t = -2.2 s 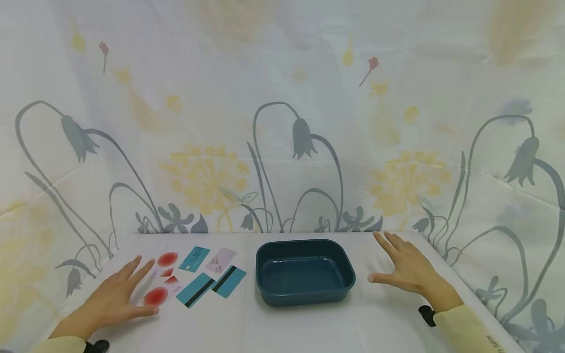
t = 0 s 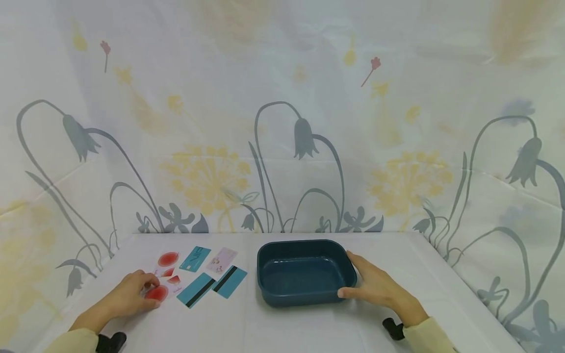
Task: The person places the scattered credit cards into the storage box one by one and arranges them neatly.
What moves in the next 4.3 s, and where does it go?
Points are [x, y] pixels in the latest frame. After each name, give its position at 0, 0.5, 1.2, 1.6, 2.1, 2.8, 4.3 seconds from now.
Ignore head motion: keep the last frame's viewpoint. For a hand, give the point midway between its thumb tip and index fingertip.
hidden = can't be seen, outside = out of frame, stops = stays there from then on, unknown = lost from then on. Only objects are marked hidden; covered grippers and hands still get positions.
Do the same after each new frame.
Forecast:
white card with red circle pattern: [163, 289] [164, 289] [163, 288] [164, 289] [165, 288] [189, 273] [262, 257]
left hand: [165, 294] [165, 293] [166, 291] [168, 292] [169, 290] [193, 276] [264, 259]

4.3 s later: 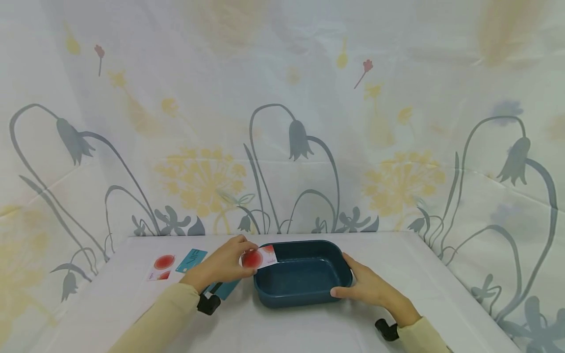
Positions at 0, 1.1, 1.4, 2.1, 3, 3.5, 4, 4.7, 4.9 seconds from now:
white card with red circle pattern: [259, 258] [293, 252] [303, 254] [317, 260] [316, 268] stops
left hand: [260, 260] [294, 254] [303, 256] [316, 261] [315, 271] [315, 272] [315, 269] [302, 255] [292, 257]

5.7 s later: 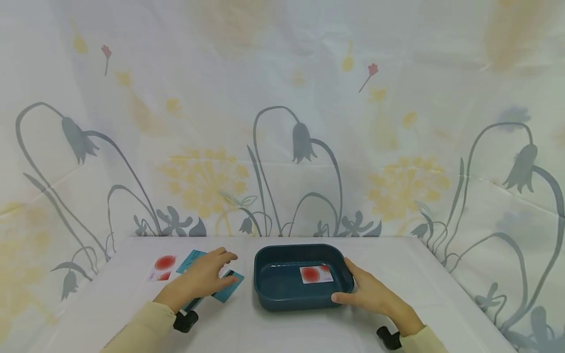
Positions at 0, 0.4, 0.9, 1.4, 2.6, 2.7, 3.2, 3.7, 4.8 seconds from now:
left hand: [241, 269] [215, 269] [187, 266] [175, 269] [174, 268] [173, 268] [165, 271] [162, 271] [160, 269]

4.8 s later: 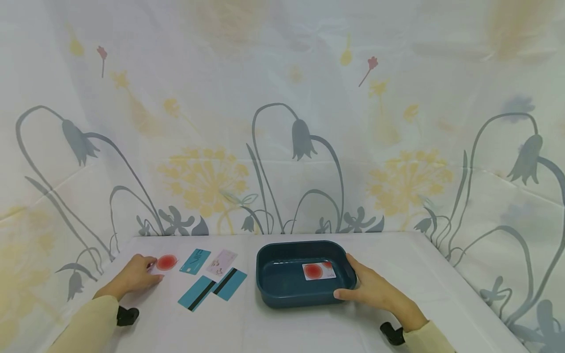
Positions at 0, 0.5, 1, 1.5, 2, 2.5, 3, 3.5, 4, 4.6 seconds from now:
white card with red circle pattern: [163, 266] [164, 267] [163, 268] [177, 258] [201, 255] [226, 254] [241, 250] [256, 251] [268, 252] [279, 257]
left hand: [164, 268] [164, 269] [164, 269] [179, 261] [201, 256] [226, 255] [242, 250] [255, 252] [268, 254] [279, 257]

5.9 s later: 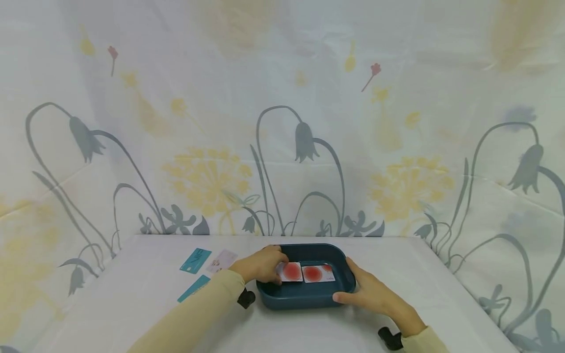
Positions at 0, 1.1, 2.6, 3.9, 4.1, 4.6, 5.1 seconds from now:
left hand: [287, 273] [287, 275] [281, 265] [238, 269] [229, 269] [211, 265] [205, 264]

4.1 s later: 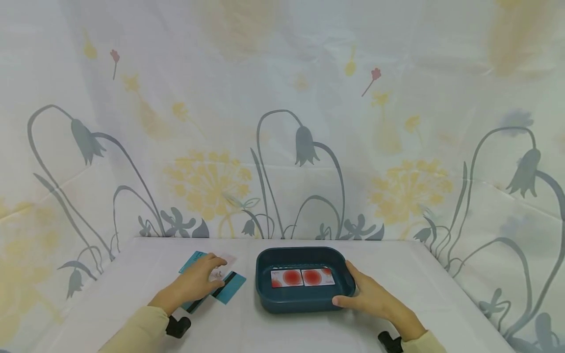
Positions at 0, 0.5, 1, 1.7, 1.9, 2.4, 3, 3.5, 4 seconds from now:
left hand: [229, 271] [211, 268] [204, 267] [200, 266] [197, 265] [194, 265] [193, 265] stops

